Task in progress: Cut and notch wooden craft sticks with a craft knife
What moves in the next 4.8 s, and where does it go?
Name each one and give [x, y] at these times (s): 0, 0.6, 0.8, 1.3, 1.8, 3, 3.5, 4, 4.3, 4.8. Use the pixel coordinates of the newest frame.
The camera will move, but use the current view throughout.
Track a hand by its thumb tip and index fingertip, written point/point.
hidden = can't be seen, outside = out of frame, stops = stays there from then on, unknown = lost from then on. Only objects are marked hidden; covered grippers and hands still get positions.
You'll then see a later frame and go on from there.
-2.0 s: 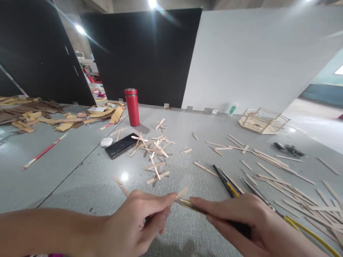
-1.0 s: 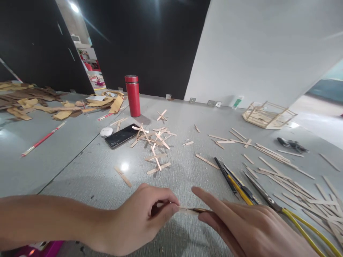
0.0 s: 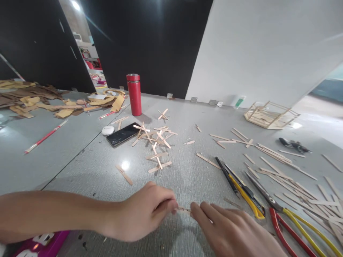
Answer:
notched wooden craft stick: [181, 209] [175, 204] [176, 205] [175, 204] [176, 205] [178, 204] stops
craft knife with dark handle: [187, 207] [180, 204] [180, 203] [179, 204] [179, 204] [193, 209] [197, 213] [201, 216] [204, 219] [201, 217]
left hand: [175, 202]/[169, 221] [172, 197]/[162, 209] stops

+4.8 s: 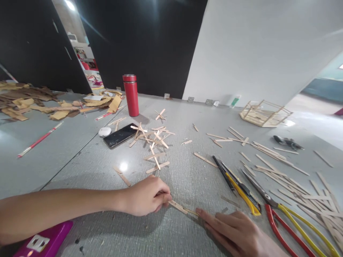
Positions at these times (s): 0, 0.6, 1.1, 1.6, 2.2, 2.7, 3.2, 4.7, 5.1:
craft knife with dark handle: [199, 216] [201, 216] [201, 215] [201, 215] [197, 215] [191, 216] [200, 215] [190, 206] [188, 210]
right hand: [211, 229]/[196, 211] [211, 225]/[196, 207] [212, 227]/[196, 207] [211, 225]/[196, 207] [213, 232]/[195, 213] [218, 233]/[194, 214] [221, 225]/[202, 219] [209, 212]/[207, 224] [209, 223]/[199, 231]

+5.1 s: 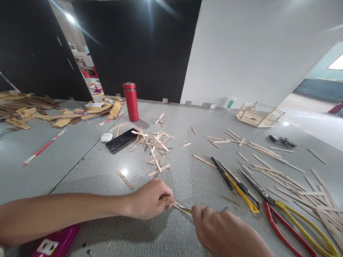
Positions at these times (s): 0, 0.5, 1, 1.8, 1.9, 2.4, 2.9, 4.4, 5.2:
notched wooden craft stick: [178, 207] [178, 207] [180, 208] [177, 199] stops
craft knife with dark handle: [189, 211] [190, 210] [190, 207] [190, 205] [190, 205] [187, 203] [181, 199] hidden [186, 199]
right hand: [210, 221]/[201, 230] [211, 218]/[203, 224] [213, 212]/[211, 223] [213, 216]/[195, 212] [212, 215]/[195, 212] [208, 215]/[197, 220] [192, 208]/[195, 227] [187, 207]/[191, 224] [201, 204]/[194, 208]

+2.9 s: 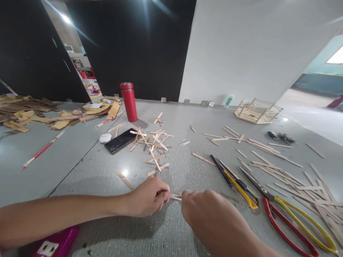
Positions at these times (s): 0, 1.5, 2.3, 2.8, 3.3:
left hand: [166, 195]/[163, 206] [168, 194]/[162, 205] [171, 193]/[163, 205] [167, 194]/[163, 205] [171, 187]/[165, 202]
right hand: [191, 206]/[195, 224] [187, 205]/[191, 222] [201, 201]/[193, 206] [192, 199]/[192, 212] [197, 197]/[193, 203]

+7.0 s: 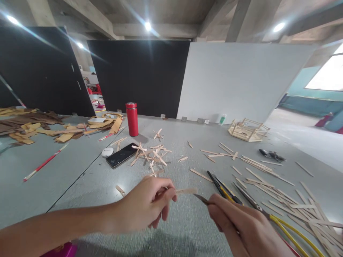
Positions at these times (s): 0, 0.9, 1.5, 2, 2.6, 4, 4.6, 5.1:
notched wooden craft stick: [183, 191] [176, 204] stops
craft knife with dark handle: [201, 191] [185, 211] [184, 213] [185, 209] [184, 210] [183, 210] stops
left hand: [176, 190]/[173, 205] [170, 208]/[163, 218] stops

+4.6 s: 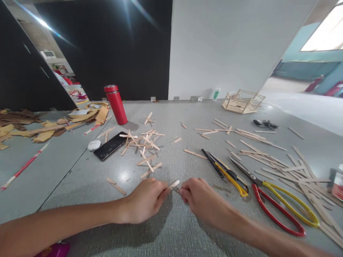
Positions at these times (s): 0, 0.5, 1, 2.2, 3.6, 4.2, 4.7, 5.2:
craft knife with dark handle: [178, 190] [178, 190] [178, 189] [197, 205] [186, 196] [192, 200] [178, 191] [185, 192]
right hand: [180, 198]/[183, 193] [181, 206]/[182, 197] [185, 209]/[180, 196] [198, 208]/[184, 195] [189, 195]/[178, 194] [188, 198]/[175, 193] [196, 212]/[178, 192] [184, 193]/[177, 195]

